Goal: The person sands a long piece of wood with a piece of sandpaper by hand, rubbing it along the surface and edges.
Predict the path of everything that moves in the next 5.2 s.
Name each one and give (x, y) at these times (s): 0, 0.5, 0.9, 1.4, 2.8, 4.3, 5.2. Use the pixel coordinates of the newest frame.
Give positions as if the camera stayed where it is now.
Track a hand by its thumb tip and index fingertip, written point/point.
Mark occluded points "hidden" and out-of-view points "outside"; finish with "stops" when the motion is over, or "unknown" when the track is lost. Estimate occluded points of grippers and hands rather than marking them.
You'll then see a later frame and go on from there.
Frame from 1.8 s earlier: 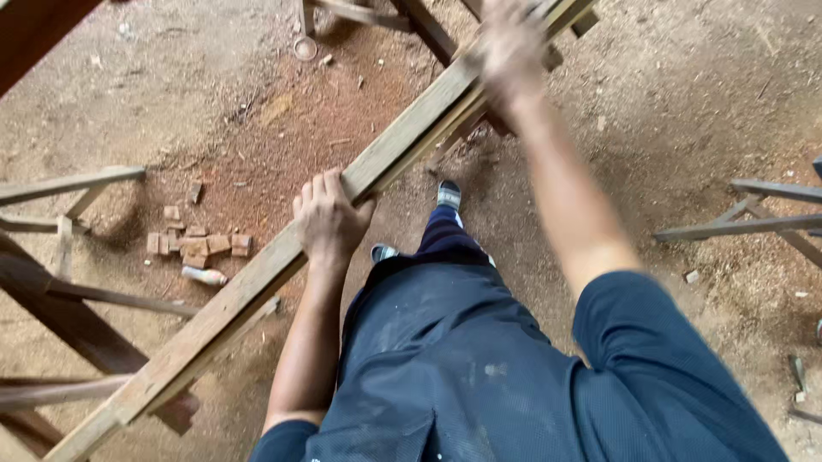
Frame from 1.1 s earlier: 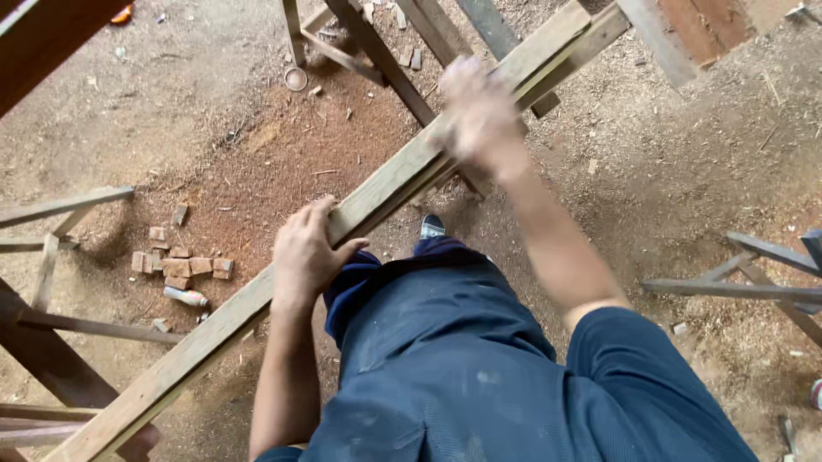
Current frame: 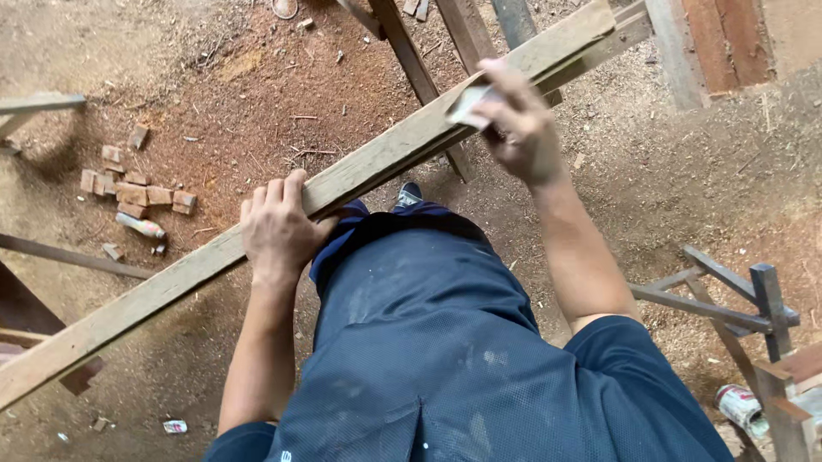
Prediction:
long wooden plank: (327, 190) (334, 192) (335, 169) (357, 181) (354, 211) (278, 267) (247, 281)
folded piece of sandpaper: (473, 105) (542, 56) (506, 59) (545, 68) (462, 115) (205, 264) (223, 253)
left hand: (338, 213)/(300, 179) (349, 202)/(302, 187) (353, 196)/(298, 154) (366, 218)/(312, 168) (294, 222)/(232, 218) (131, 336)/(108, 348) (117, 343)/(131, 339)
right hand: (472, 108)/(475, 101) (542, 65)/(543, 50) (507, 69)/(512, 58) (551, 70)/(551, 70) (464, 111)/(451, 105) (217, 263)/(207, 255) (218, 265)/(223, 252)

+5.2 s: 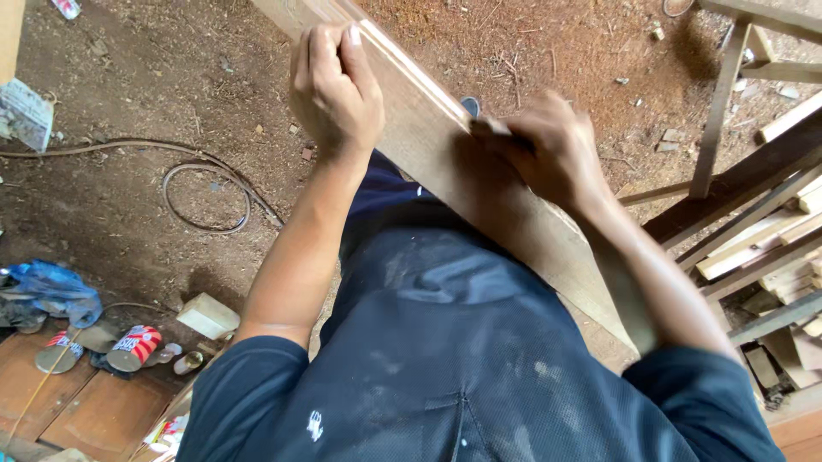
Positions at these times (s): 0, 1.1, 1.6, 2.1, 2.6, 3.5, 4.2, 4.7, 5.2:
long wooden plank: (475, 180) (467, 181) (464, 174) (472, 179) (529, 202) (634, 269) (634, 265) (624, 251) (616, 253)
folded piece of sandpaper: (495, 131) (422, 80) (388, 42) (335, 1) (506, 124) (525, 134) (552, 142) (537, 132) (584, 189)
left hand: (347, 30)/(349, 41) (332, 24)/(342, 36) (330, 20)/(341, 26) (319, 15)/(329, 16) outside/(307, 13) (520, 158)/(528, 105) (542, 190)/(540, 117) (540, 180)/(525, 110) (537, 177)/(519, 112)
right hand: (478, 130)/(492, 127) (438, 88)/(427, 74) (420, 70)/(407, 54) (370, 30)/(356, 14) (512, 131)/(503, 119) (551, 155)/(542, 136) (579, 174)/(572, 147) (562, 159)/(553, 144) (602, 200)/(592, 183)

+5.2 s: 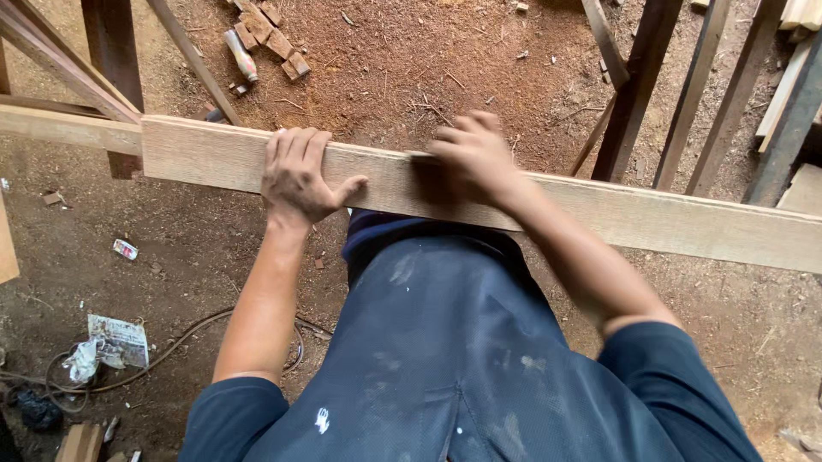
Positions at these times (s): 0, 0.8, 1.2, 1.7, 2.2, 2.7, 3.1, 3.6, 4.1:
long wooden plank: (482, 195) (513, 221) (512, 220) (519, 226) (488, 195) (488, 197) (496, 189) (500, 181) (521, 177)
folded piece of sandpaper: (426, 159) (392, 165) (415, 165) (477, 175) (470, 159) (414, 150) (435, 152) (552, 162) (549, 154)
left hand: (367, 179)/(324, 138) (389, 185)/(374, 153) (382, 168)/(366, 163) (365, 166)/(360, 170) (353, 135)/(349, 138) (350, 132)/(345, 139) (349, 126)/(338, 135) (390, 146)/(369, 123) (446, 193)/(438, 119)
right hand: (447, 158)/(429, 151) (421, 176)/(405, 164) (437, 176)/(424, 166) (493, 176)/(485, 170) (493, 160)/(476, 154) (456, 158)/(435, 150) (463, 157)/(444, 145) (544, 167)/(555, 157) (540, 140)/(552, 145)

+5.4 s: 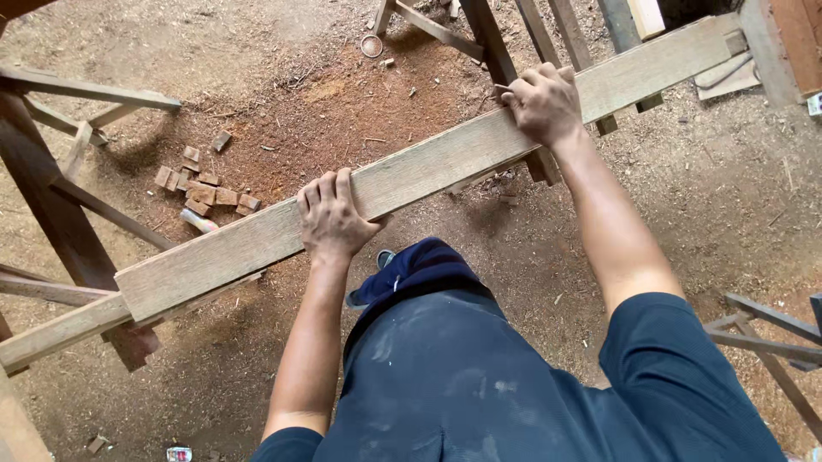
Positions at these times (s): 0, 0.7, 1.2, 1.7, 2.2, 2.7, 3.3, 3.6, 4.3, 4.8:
long wooden plank: (439, 160) (429, 165) (427, 165) (421, 170) (424, 171) (427, 173) (442, 177) (427, 199) (421, 190) (407, 188)
folded piece of sandpaper: (506, 92) (466, 119) (489, 102) (450, 125) (360, 163) (383, 146) (574, 85) (577, 100) (614, 100) (582, 125)
left hand: (395, 222)/(342, 171) (394, 222)/(341, 170) (395, 221)/(342, 169) (393, 220)/(341, 169) (393, 219)/(341, 173) (390, 226)/(334, 177) (422, 236)/(375, 179) (470, 225)/(422, 174) (401, 209)/(350, 186) (282, 239)/(213, 217)
right hand: (489, 98)/(500, 109) (455, 104)/(459, 119) (479, 96)/(486, 107) (448, 115)/(448, 120) (377, 156)/(377, 149) (400, 143)/(404, 150) (574, 84)/(581, 90) (573, 102)/(577, 104) (619, 107)/(617, 96) (579, 120)/(573, 112)

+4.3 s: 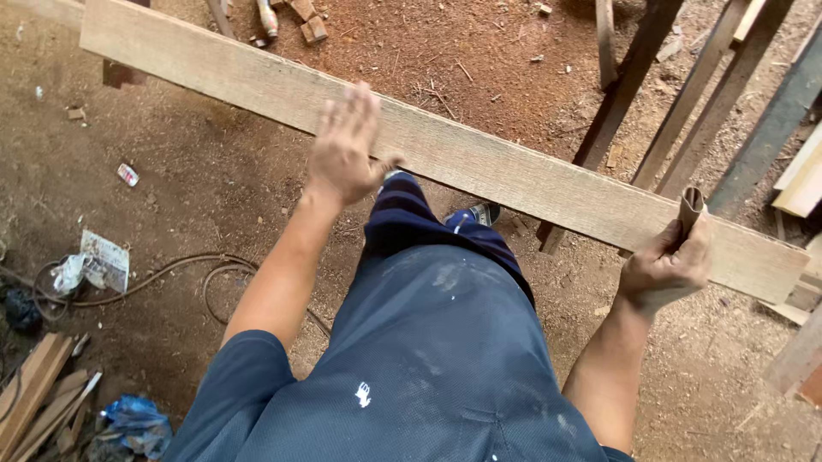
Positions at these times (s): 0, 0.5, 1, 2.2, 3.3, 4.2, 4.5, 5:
long wooden plank: (443, 150) (432, 139) (440, 115) (374, 76) (394, 83) (384, 104) (413, 110) (403, 101)
folded piece of sandpaper: (691, 210) (635, 211) (597, 191) (457, 114) (460, 123) (471, 163) (456, 155) (445, 141)
left hand: (403, 155)/(374, 95) (271, 97)/(219, 24) (298, 113)/(292, 50) (294, 57)/(277, 39) (313, 67)/(291, 42) (382, 152)/(427, 65) (417, 133)/(444, 95) (410, 127)/(442, 92)
right hand: (689, 221)/(698, 209) (637, 204)/(640, 191) (586, 186)/(601, 190) (446, 118)/(465, 113) (458, 114)/(471, 106) (477, 156)/(484, 158) (465, 147)/(452, 156) (476, 141)/(451, 144)

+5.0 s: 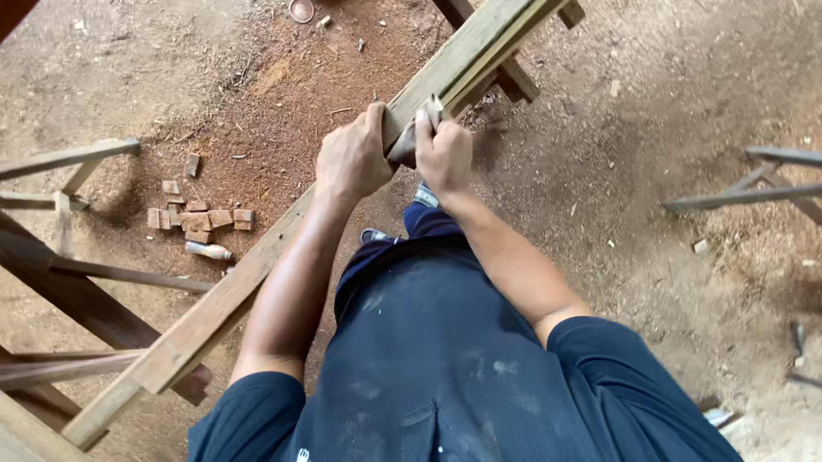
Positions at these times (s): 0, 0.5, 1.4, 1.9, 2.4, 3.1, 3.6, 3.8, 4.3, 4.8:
long wooden plank: (366, 148) (372, 153) (342, 151) (338, 153) (333, 164) (333, 168) (346, 146) (339, 161) (345, 167) (343, 186)
folded piece of sandpaper: (416, 131) (476, 71) (469, 45) (469, 35) (459, 44) (458, 67) (422, 106) (434, 91) (438, 106) (532, 18)
left hand: (389, 154)/(377, 111) (395, 148)/(382, 108) (340, 181)/(323, 132) (343, 182)/(325, 133) (339, 188)/(318, 135) (332, 199)/(318, 145) (379, 170)/(337, 88) (413, 123)/(389, 63) (397, 122)/(385, 73) (405, 131)/(391, 94)
right hand: (431, 104)/(421, 128) (492, 50)/(476, 74) (482, 13)/(462, 45) outside/(475, 8) outside/(462, 27) (482, 34)/(465, 77) (432, 77)/(426, 102) (446, 62)/(442, 93) (447, 82)/(439, 103) outside/(535, 16)

